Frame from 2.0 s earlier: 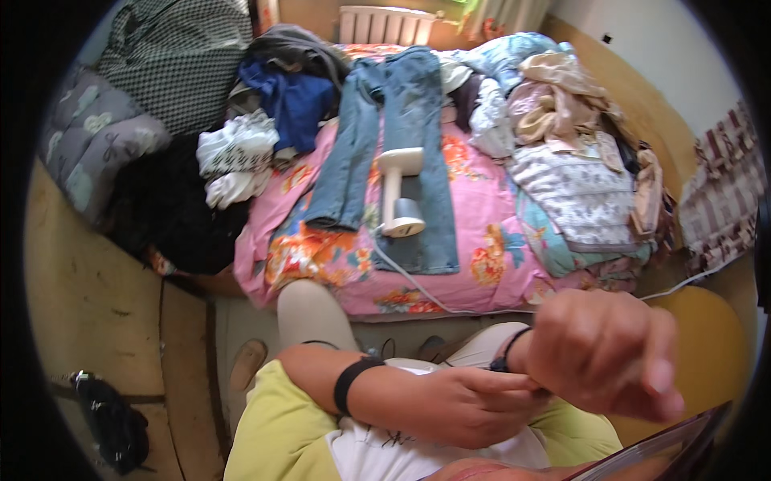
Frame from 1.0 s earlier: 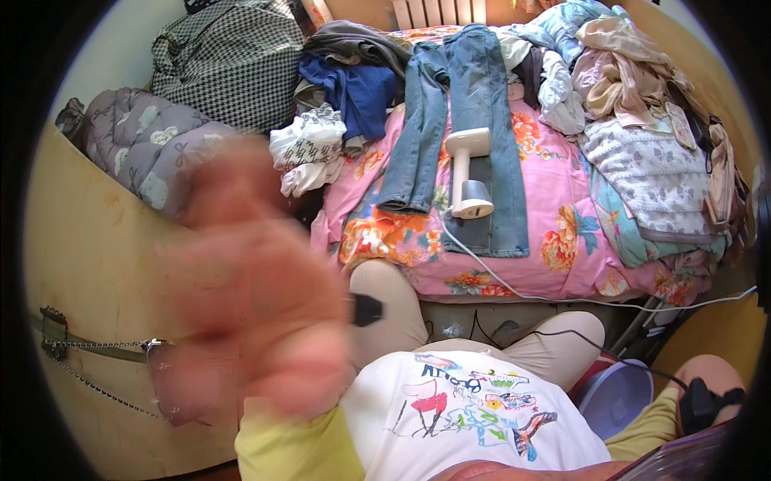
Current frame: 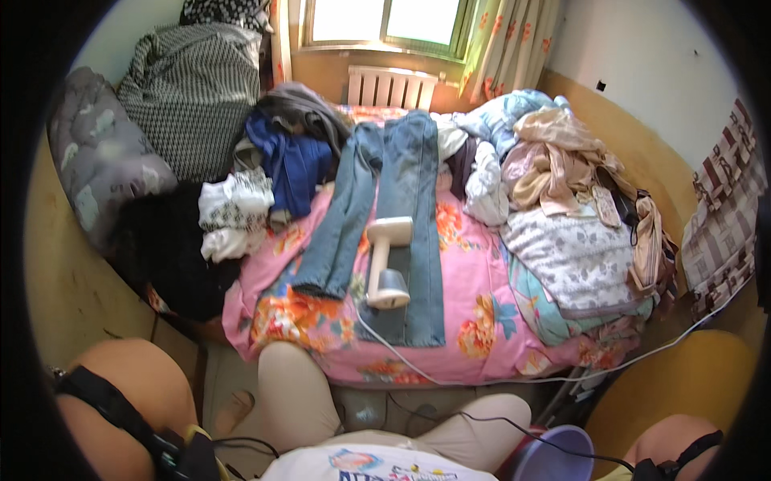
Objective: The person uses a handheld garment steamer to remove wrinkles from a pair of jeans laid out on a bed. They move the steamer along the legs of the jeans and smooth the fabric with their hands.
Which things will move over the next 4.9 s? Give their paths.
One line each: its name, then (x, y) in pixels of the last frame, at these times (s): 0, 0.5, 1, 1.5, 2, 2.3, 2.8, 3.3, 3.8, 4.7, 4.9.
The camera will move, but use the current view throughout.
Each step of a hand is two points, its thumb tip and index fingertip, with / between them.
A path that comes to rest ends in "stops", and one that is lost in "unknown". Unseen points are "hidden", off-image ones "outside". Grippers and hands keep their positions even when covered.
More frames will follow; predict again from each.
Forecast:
white handheld garment steamer: (381, 261) (381, 261) (381, 261) (384, 263) (427, 283) (427, 305) (416, 313) (418, 317) (437, 348) (442, 357) (435, 346)
blue jeans: (395, 204) (395, 204) (395, 204) (395, 204) (387, 215) (385, 219) (385, 218) (388, 219) (388, 222) (411, 226) (411, 225)

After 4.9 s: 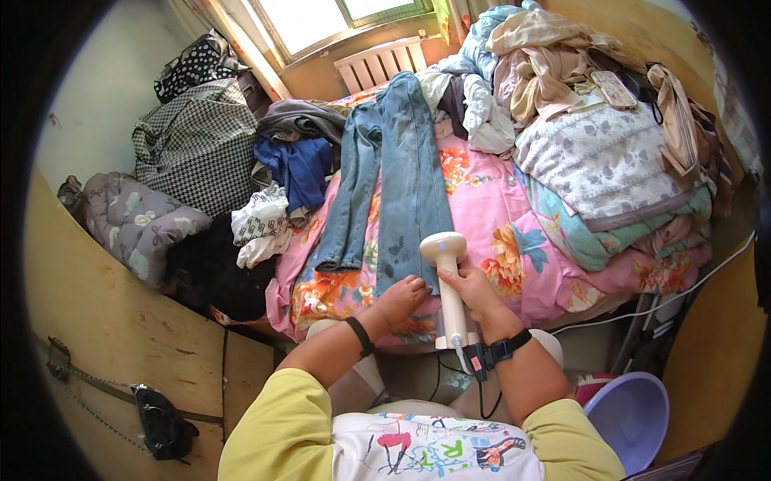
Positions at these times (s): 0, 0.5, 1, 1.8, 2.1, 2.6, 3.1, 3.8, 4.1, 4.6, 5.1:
white handheld garment steamer: (452, 292) (456, 291) (477, 289) (470, 290) (467, 294) (466, 293) (480, 290) (504, 269) (492, 262) (499, 267) (506, 233)
blue jeans: (398, 177) (394, 183) (395, 200) (405, 171) (411, 166) (414, 166) (412, 188) stops
left hand: (420, 302)/(428, 289) (431, 327)/(438, 315) (445, 363)/(450, 353) (443, 182)/(436, 183) (449, 191)/(436, 187) (442, 177)/(431, 179) (425, 186)/(427, 177) (461, 231)/(447, 205) (463, 258)/(453, 228) (464, 269)/(458, 240) (459, 254)/(449, 252)
right hand: (440, 271)/(442, 280) (447, 269)/(447, 280) (475, 266)/(473, 275) (457, 300)/(463, 278) (460, 305)/(462, 285) (456, 305)/(458, 283) (468, 298)/(471, 273) (491, 262)/(495, 249) (482, 249)/(490, 237) (491, 252)/(494, 240) (499, 225)/(503, 210)

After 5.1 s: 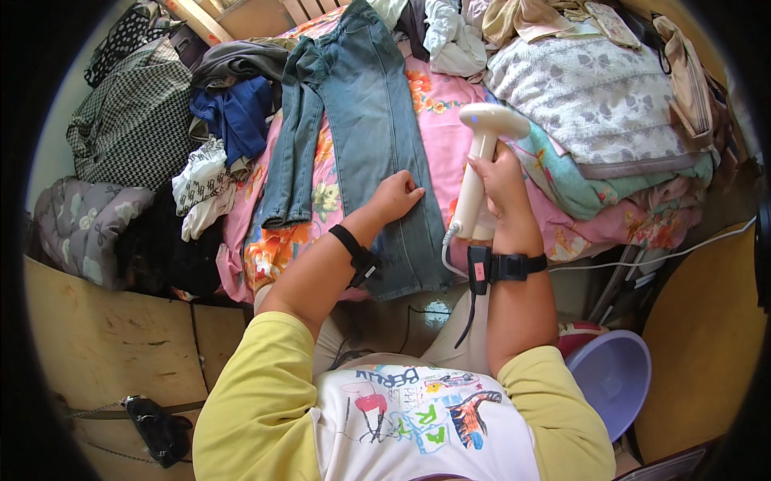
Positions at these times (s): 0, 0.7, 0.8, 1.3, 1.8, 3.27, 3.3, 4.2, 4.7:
white handheld garment steamer: (478, 171) (480, 163) (475, 159) (457, 155) (456, 153) (473, 151) (473, 151) (475, 157) (475, 157)
left hand: (422, 192)/(409, 190) (424, 197)/(413, 186) (425, 194)/(417, 184) (422, 202)/(419, 185) (429, 214)/(423, 178) (426, 209)/(421, 184) (421, 205)/(421, 183) (416, 189)/(410, 191) (410, 178)/(406, 178)
right hand: (470, 160)/(474, 142) (474, 156)/(493, 136) (471, 160)/(499, 133) (455, 169)/(459, 150) (446, 206)/(445, 173) (470, 186)/(475, 174) (471, 185)/(476, 172) (431, 266)/(436, 266) (433, 254)/(445, 250)

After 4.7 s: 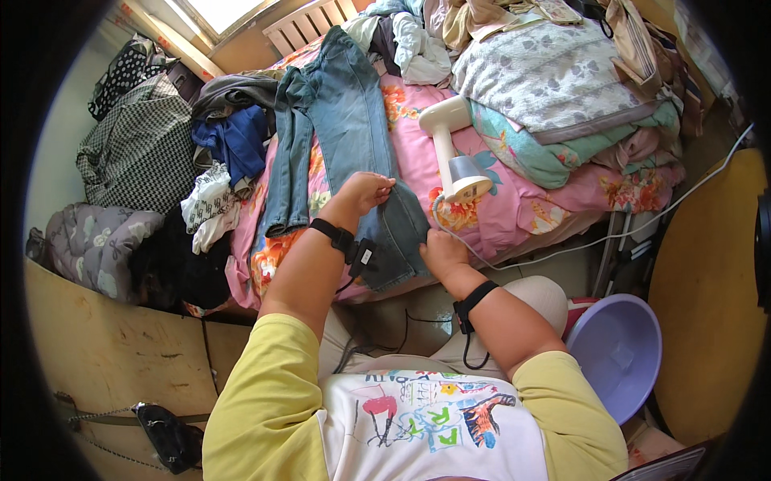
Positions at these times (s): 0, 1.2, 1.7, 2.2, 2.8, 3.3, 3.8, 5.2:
left hand: (392, 179)/(388, 180) (349, 241)/(354, 246) (355, 244)/(359, 245) (342, 241)/(347, 241) (346, 247)/(347, 248) (348, 252)/(353, 254) (358, 275)/(363, 274) (328, 210)/(323, 214)
right hand: (421, 245)/(432, 241) (424, 250)/(435, 241) (420, 252)/(424, 244) (403, 250)/(403, 228) (353, 300)/(336, 270) (419, 251)/(438, 248) (417, 254)/(427, 251) (405, 203)/(412, 205)

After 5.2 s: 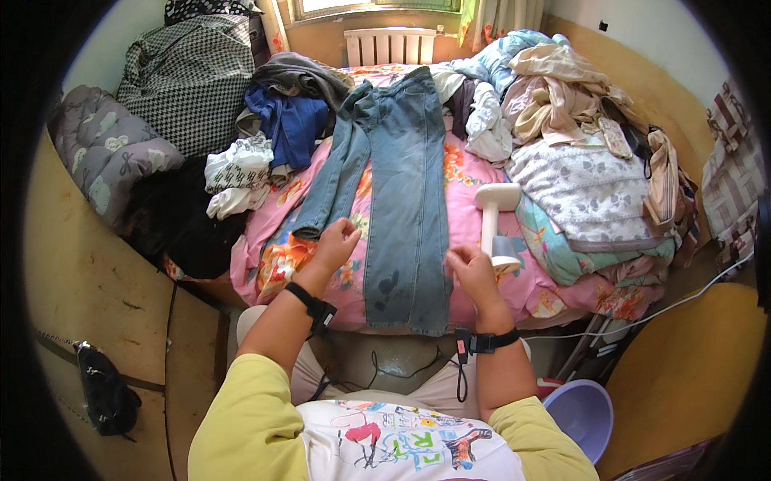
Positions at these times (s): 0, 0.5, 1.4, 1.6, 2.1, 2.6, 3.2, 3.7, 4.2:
white handheld garment steamer: (492, 225) (493, 223) (396, 287) (397, 289) (397, 274) (399, 270) (402, 310) (397, 301) (401, 324)
left hand: (360, 236)/(352, 237) (371, 233)/(361, 221) (357, 242)/(356, 236) (355, 243)/(355, 234) (365, 246)/(356, 241) (365, 259)/(358, 247) (360, 252)/(356, 245) (321, 245)/(320, 250) (311, 245)/(312, 249)
right hand: (443, 259)/(446, 262) (487, 218)/(497, 216) (395, 272)/(393, 276) (395, 283)/(395, 285) (395, 258)/(395, 267) (399, 250)/(399, 262) (395, 296)/(397, 301) (388, 285)/(390, 291) (393, 309)/(396, 313)

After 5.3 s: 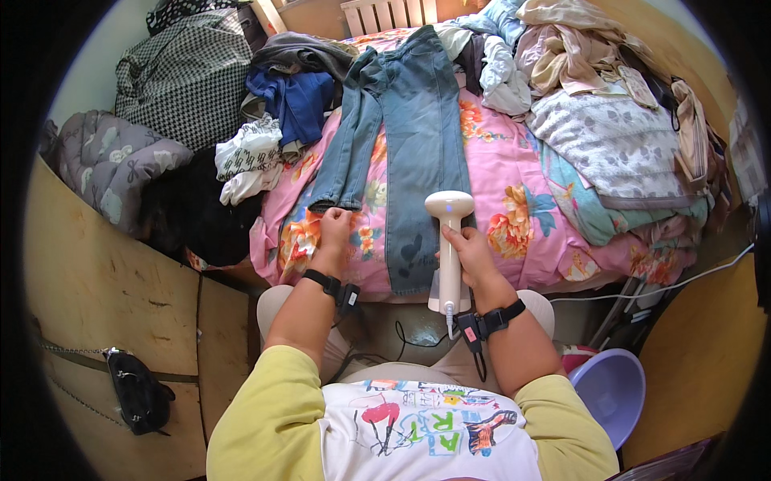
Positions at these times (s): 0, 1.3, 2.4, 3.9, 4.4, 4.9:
white handheld garment steamer: (449, 253) (444, 220) (450, 250) (450, 234) (439, 205) (431, 207)
left hand: (348, 211)/(348, 213) (378, 207)/(377, 205) (378, 204)/(378, 203) (404, 204)/(394, 203) (403, 203)/(396, 203) (401, 212)/(396, 220)
right hand: (444, 227)/(446, 236) (440, 192)/(440, 205) (444, 228)/(446, 237) (447, 213)/(448, 222) (432, 181)/(435, 194) (427, 181)/(428, 195)

